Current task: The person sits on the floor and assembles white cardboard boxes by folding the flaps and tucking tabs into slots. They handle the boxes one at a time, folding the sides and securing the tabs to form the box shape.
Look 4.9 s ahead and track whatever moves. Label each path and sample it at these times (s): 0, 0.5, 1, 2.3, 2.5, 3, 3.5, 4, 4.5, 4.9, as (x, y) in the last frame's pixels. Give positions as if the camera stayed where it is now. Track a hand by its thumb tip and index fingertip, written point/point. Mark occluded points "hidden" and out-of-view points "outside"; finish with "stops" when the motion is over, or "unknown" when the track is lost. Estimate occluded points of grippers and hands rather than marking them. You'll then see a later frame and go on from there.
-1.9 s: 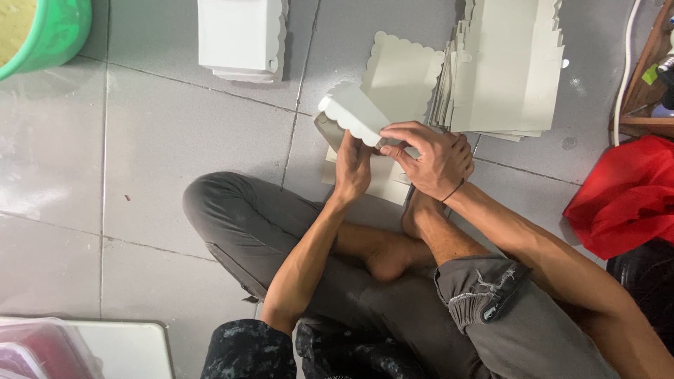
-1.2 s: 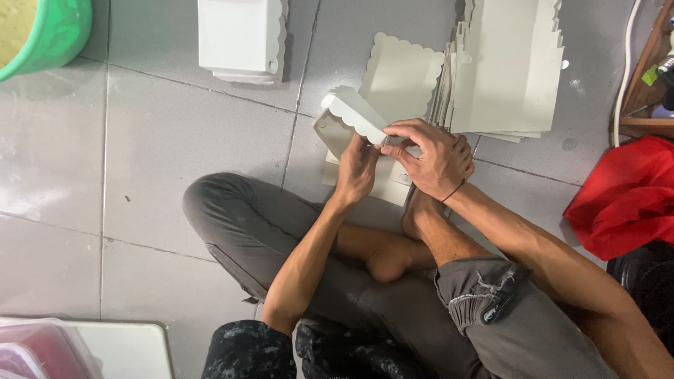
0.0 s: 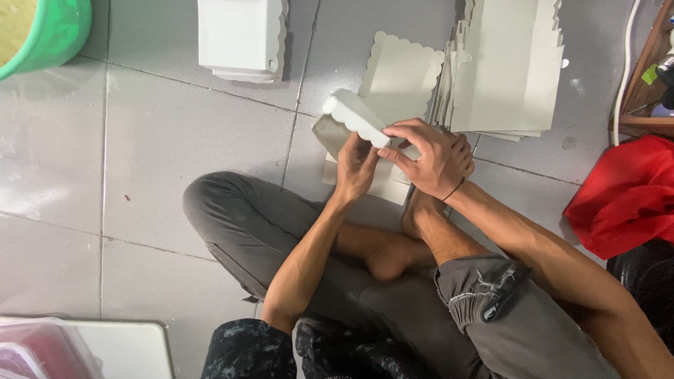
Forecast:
white scalloped cardboard box: (353, 121) (373, 136) (382, 136) (380, 143) (380, 143) (382, 142) (384, 135) (383, 145) (378, 144) (385, 134)
left hand: (380, 142)/(380, 135) (387, 148)/(389, 142) (360, 134)/(359, 126) (371, 136)/(371, 130) (371, 138)/(372, 134) (371, 136)/(375, 127) (364, 131)/(368, 120) (349, 140)/(360, 126) (364, 148)/(345, 135) (365, 144)/(347, 140)
right hand: (381, 148)/(383, 129) (407, 128)/(396, 110) (413, 129)/(401, 111) (383, 135)/(373, 132) (383, 137)/(372, 133) (385, 134)/(370, 137) (387, 139)/(381, 112) (402, 149)/(431, 122) (397, 154)/(423, 136) (390, 151)/(409, 162)

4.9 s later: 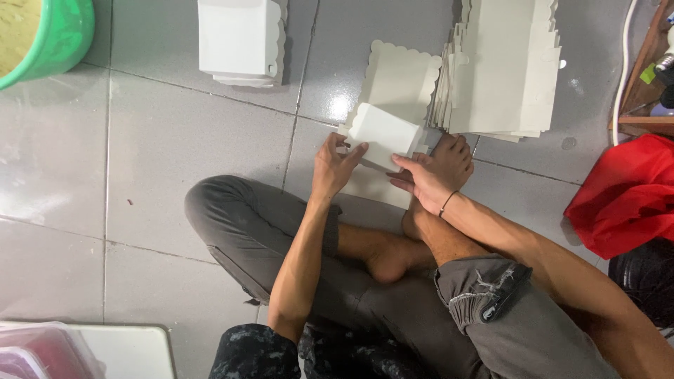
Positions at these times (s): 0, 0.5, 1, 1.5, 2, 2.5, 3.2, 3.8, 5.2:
white scalloped cardboard box: (383, 136) (386, 124) (391, 113) (382, 99) (364, 107) (211, 38) (219, 31) stops
white scalloped cardboard box: (395, 98) (395, 98) (395, 98) (395, 98) (395, 98) (395, 98) (395, 98) (395, 98) (348, 115)
left hand: (364, 146)/(345, 142) (363, 139)/(353, 127) (365, 136)/(358, 121) (353, 129)/(343, 94) (335, 152)/(336, 134) (177, 90)/(170, 54) (322, 148)/(311, 131) (358, 166)/(335, 140) (340, 174)/(346, 173)
right hand: (388, 153)/(407, 163) (395, 149)/(404, 141) (402, 142)/(410, 131) (400, 125)/(414, 100) (391, 143)/(396, 101) (372, 162)/(371, 129) (382, 152)/(394, 125) (383, 161)/(401, 125) (384, 176)/(383, 172)

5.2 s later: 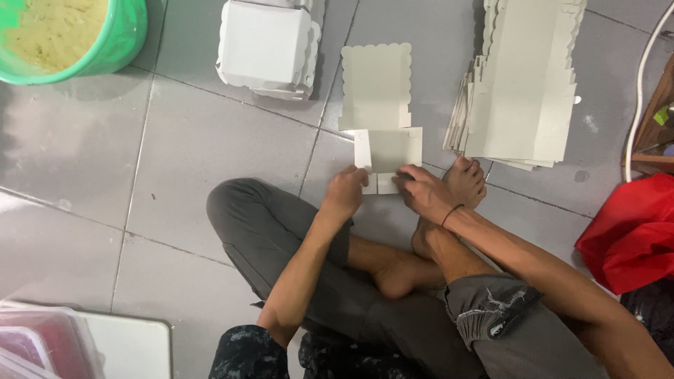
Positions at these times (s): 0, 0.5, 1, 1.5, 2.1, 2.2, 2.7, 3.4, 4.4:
white scalloped cardboard box: (379, 124) (376, 124) (386, 119) (397, 115) (402, 110) (406, 112) (407, 115) (404, 119) (403, 119)
left hand: (356, 186)/(362, 185) (355, 193)/(361, 195) (351, 186)/(363, 166) (361, 162)/(349, 151) (374, 150)/(365, 148) (384, 157)/(372, 156) (384, 161)/(372, 145) (385, 163)/(377, 150) (394, 174)/(383, 163)
right hand: (399, 191)/(398, 187) (395, 179)/(401, 177) (392, 192)/(391, 165) (395, 180)/(399, 158) (396, 174)/(392, 157) (384, 174)/(383, 163) (392, 173)/(396, 161) (390, 172)/(397, 163) (396, 167)/(390, 157)

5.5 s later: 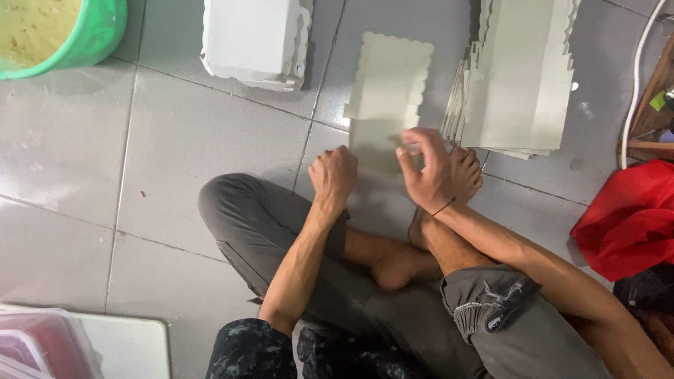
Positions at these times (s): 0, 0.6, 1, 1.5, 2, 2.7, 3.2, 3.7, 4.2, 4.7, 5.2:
white scalloped cardboard box: (383, 114) (365, 108) (365, 106) (367, 106) (367, 107) (369, 109) (369, 109) (371, 113) (371, 114) (366, 117) (370, 121)
left hand: (343, 160)/(344, 167) (388, 168)/(382, 159) (388, 160)/(382, 148) (389, 158)/(383, 148) (389, 159)/(385, 150) (391, 158)/(387, 149) (394, 161)/(388, 152) (395, 164)/(392, 154) (392, 164)/(394, 158) (388, 164)/(393, 155) (383, 169)/(391, 167)
right hand: (398, 145)/(401, 134) (402, 155)/(404, 146) (390, 157)/(399, 145) (390, 155)/(400, 144) (392, 155)/(401, 145) (395, 156)/(402, 147) (393, 159)/(401, 150) (396, 162)/(404, 153) (393, 162)/(403, 155) (397, 158)/(399, 155) (389, 172)/(396, 164)

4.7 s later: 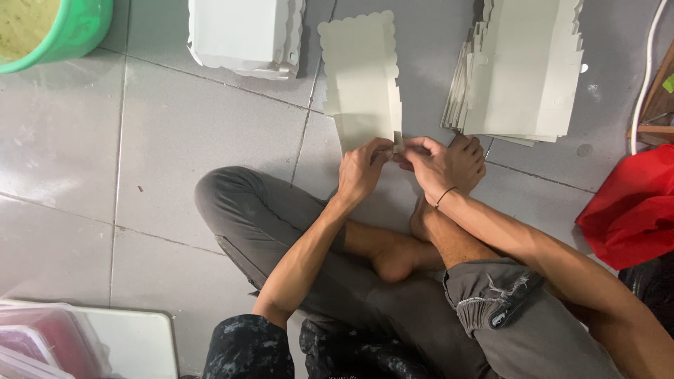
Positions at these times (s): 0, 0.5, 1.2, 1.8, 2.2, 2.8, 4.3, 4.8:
white scalloped cardboard box: (363, 105) (368, 110) (375, 105) (380, 101) (381, 102) (387, 108) (405, 105) (398, 101)
left hand: (387, 154)/(391, 145) (381, 160)/(390, 157) (360, 135)/(322, 107) (355, 137)/(355, 101) (355, 132)/(356, 97) (374, 118)/(368, 110) (379, 152)/(398, 114) (385, 145)/(382, 114)
right hand: (396, 148)/(399, 144) (388, 162)/(395, 153) (408, 152)/(420, 130) (409, 133)/(402, 111) (409, 127)/(405, 90) (416, 129)/(420, 94) (391, 132)/(390, 131) (391, 123)/(388, 125)

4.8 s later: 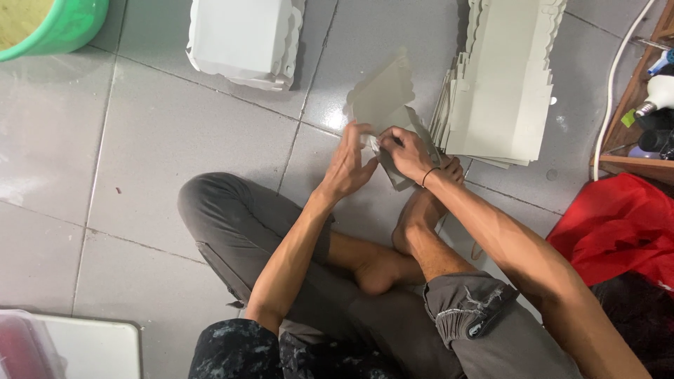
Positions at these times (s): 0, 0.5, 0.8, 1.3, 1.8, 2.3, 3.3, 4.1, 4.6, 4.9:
white scalloped cardboard box: (388, 118) (387, 118) (392, 123) (404, 135) (405, 134) (405, 131) (400, 136) (373, 143) (372, 141) (373, 135)
left hand: (374, 159)/(373, 129) (391, 164)/(371, 164) (372, 160)/(369, 156) (371, 149)/(370, 146) (374, 152)/(367, 139) (380, 148)/(372, 141) (371, 149)/(368, 144) (345, 146)/(343, 159) (356, 136)/(331, 128) (386, 158)/(378, 164)
right hand: (380, 139)/(377, 141) (380, 134)/(380, 139) (383, 138)/(385, 142) (389, 152)/(392, 155) (387, 147)/(392, 154) (385, 152)/(386, 150) (379, 150)/(373, 147) (362, 170)/(360, 169) (397, 140)/(396, 136) (395, 146)/(396, 138)

